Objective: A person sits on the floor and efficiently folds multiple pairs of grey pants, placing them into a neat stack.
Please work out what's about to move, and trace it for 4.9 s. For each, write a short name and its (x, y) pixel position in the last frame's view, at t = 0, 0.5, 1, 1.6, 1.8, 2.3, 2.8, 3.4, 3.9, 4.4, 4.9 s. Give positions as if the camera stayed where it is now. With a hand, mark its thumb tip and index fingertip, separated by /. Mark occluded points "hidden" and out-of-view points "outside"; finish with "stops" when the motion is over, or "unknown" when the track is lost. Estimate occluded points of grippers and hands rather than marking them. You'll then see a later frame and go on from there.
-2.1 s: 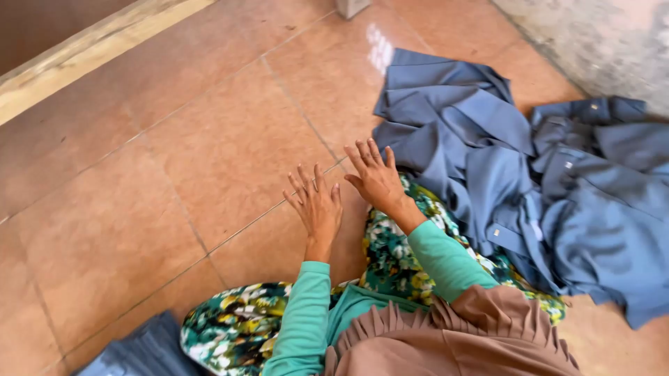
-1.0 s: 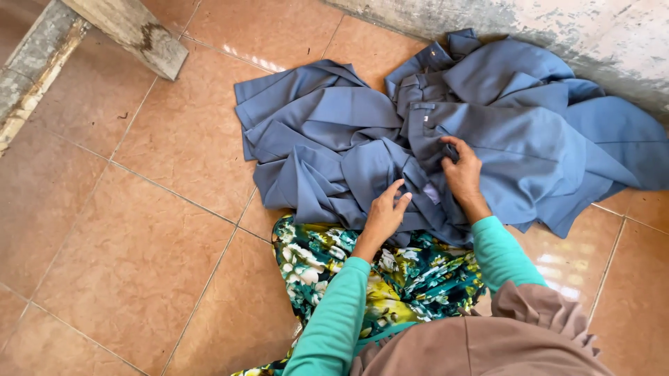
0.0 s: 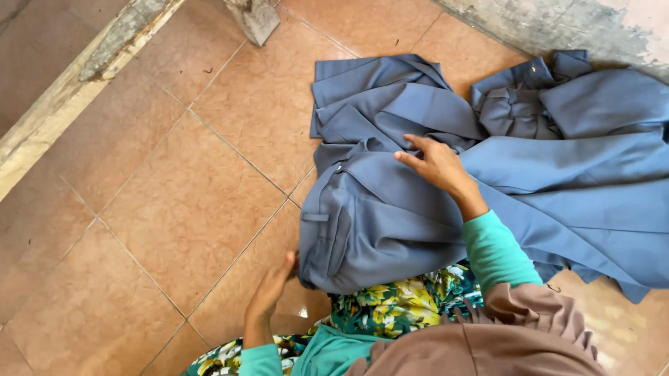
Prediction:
grey-blue pants: (481, 198) (473, 203) (454, 234) (332, 236) (346, 228) (363, 209) (360, 161) (312, 181) (265, 223) (236, 240) (239, 241)
left hand: (290, 255)/(302, 251) (338, 207)/(342, 198) (323, 331)/(341, 312) (282, 312)/(288, 289) (246, 236)/(246, 227) (254, 187)/(247, 177) (247, 153)/(234, 140) (201, 282)/(204, 284) (157, 359)/(166, 355) (215, 283)/(259, 294) (183, 322)/(196, 307)
right hand: (399, 158)/(408, 139) (381, 242)/(358, 236) (388, 201)/(389, 196) (283, 124)/(272, 105) (254, 205)/(235, 186) (330, 222)/(330, 195) (379, 116)/(380, 106) (301, 230)/(301, 233) (276, 271)/(277, 274) (250, 274)/(254, 275) (266, 268)/(269, 272)

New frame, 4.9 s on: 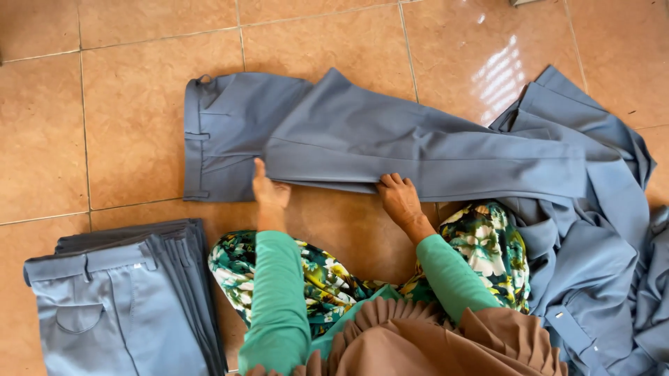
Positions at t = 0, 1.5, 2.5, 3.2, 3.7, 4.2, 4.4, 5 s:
grey-blue pants: (382, 141) (301, 71) (319, 134) (315, 134) (314, 138) (319, 139) (334, 141) (350, 150)
left hand: (255, 162)/(269, 158) (168, 91)/(190, 79) (288, 171)/(286, 175) (287, 179)/(279, 170) (282, 181)/(279, 172) (303, 174)/(300, 162) (335, 169)/(330, 154) (385, 164)/(393, 161)
right hand: (383, 184)/(381, 189) (473, 67)/(454, 58) (443, 153)/(447, 145) (423, 159)/(424, 139) (437, 160)/(448, 151) (425, 164)/(439, 156) (459, 149)/(475, 127) (412, 148)/(447, 74)

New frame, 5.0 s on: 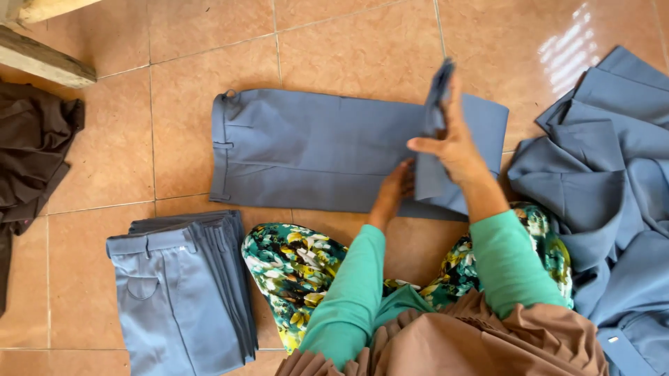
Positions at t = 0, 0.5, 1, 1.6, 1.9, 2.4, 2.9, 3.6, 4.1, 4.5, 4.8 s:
grey-blue pants: (361, 151) (348, 153) (388, 150) (391, 158) (383, 157) (390, 163) (336, 194) (397, 152) (404, 158) (404, 157) (399, 153)
left hand: (401, 165)/(414, 162) (342, 181)/(330, 160) (387, 192)/(383, 173) (340, 166)/(337, 165) (327, 177)/(319, 170) (349, 193)/(328, 192) (316, 191)/(302, 187) (400, 212)/(396, 190) (344, 122)/(336, 103) (351, 95)/(346, 98) (356, 70)/(336, 83)
right hand: (415, 150)/(450, 73) (465, 177)/(488, 160) (506, 162)/(516, 140) (392, 186)/(398, 165) (414, 207)/(421, 183) (413, 230)/(420, 183) (409, 224)/(394, 204) (452, 193)/(464, 175) (434, 184)/(446, 164) stops

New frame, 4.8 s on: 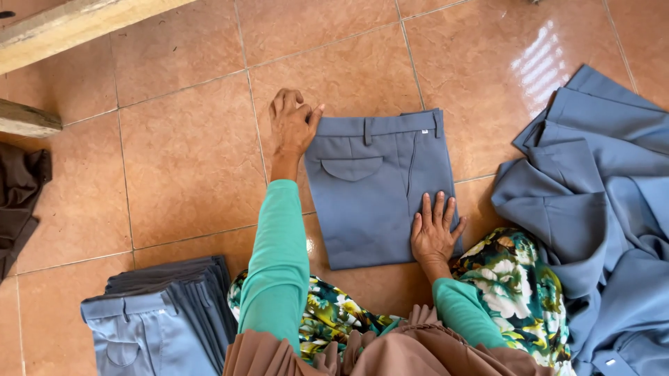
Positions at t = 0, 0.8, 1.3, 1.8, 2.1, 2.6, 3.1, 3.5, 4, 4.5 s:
grey-blue pants: (379, 190) (381, 193) (370, 222) (334, 247) outside outside outside stops
left hand: (327, 107)/(308, 120) (412, 257)/(410, 261) (386, 275)/(373, 265) (297, 305)/(299, 286) outside outside outside (182, 341)/(150, 342) (233, 289)/(201, 279) (338, 234)/(317, 213)
right hand: (417, 216)/(426, 195) (442, 214)/(457, 203) (414, 231)/(426, 220) (395, 173)/(401, 150) (137, 249)/(132, 213) (170, 335)/(169, 288) (170, 325)/(126, 318) (193, 337)/(160, 326) (246, 281)/(223, 264) (345, 235)/(347, 210)

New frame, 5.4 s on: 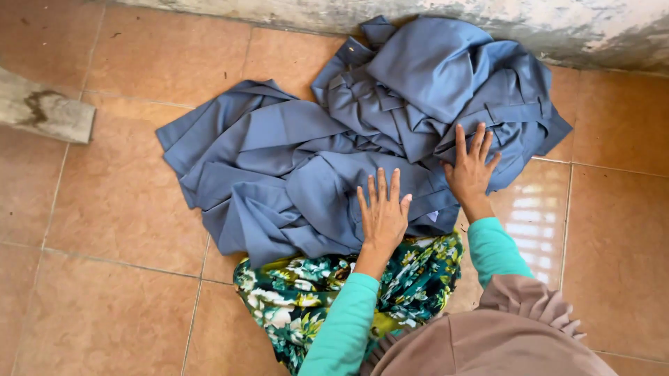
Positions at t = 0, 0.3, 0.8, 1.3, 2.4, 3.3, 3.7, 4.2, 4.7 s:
grey-blue pants: (470, 89) (492, 91) (420, 134) (350, 143) (366, 129) (322, 158) (332, 158) (285, 218) (276, 229)
left hand: (411, 196)/(397, 170) (413, 195)/(407, 181) (274, 179)/(261, 176) (239, 218)/(238, 205) (277, 200)/(264, 166) (202, 293)/(194, 280) (227, 240)/(222, 243) (176, 355)/(181, 340) (213, 349)/(207, 345)
right hand: (442, 165)/(458, 127) (453, 143)/(462, 129) (309, 142)/(310, 98) (298, 215)/(283, 181) (310, 141)/(304, 140) (267, 197)/(254, 189) (265, 199)/(252, 192) (201, 306)/(178, 313) (223, 350)/(222, 351)

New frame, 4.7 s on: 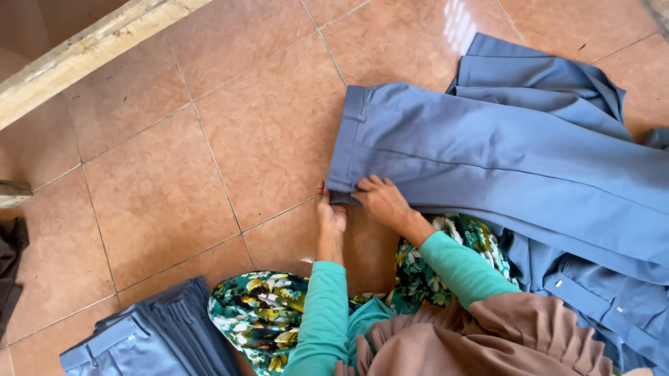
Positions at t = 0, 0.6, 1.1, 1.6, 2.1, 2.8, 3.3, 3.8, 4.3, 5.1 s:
grey-blue pants: (507, 167) (467, 166) (389, 171) (365, 177) (297, 188) (229, 182) (246, 202) (249, 201) (259, 202) (265, 215)
left hand: (324, 185)/(321, 178) (284, 176)/(267, 188) (233, 235)/(243, 246) (247, 218)/(264, 215) (252, 221)/(274, 229) (180, 196)/(201, 188) (185, 249)/(204, 243) (284, 229)/(272, 215) (293, 231)/(285, 217) (260, 223)/(279, 225)
right hand: (361, 198)/(356, 196) (371, 209)/(368, 207) (323, 225)/(323, 222) (330, 226)/(328, 223) (322, 218)/(320, 218) (356, 142)/(354, 144) (368, 218)/(356, 217) (376, 191)/(391, 175) (387, 181)/(390, 161) (311, 211)/(308, 184)

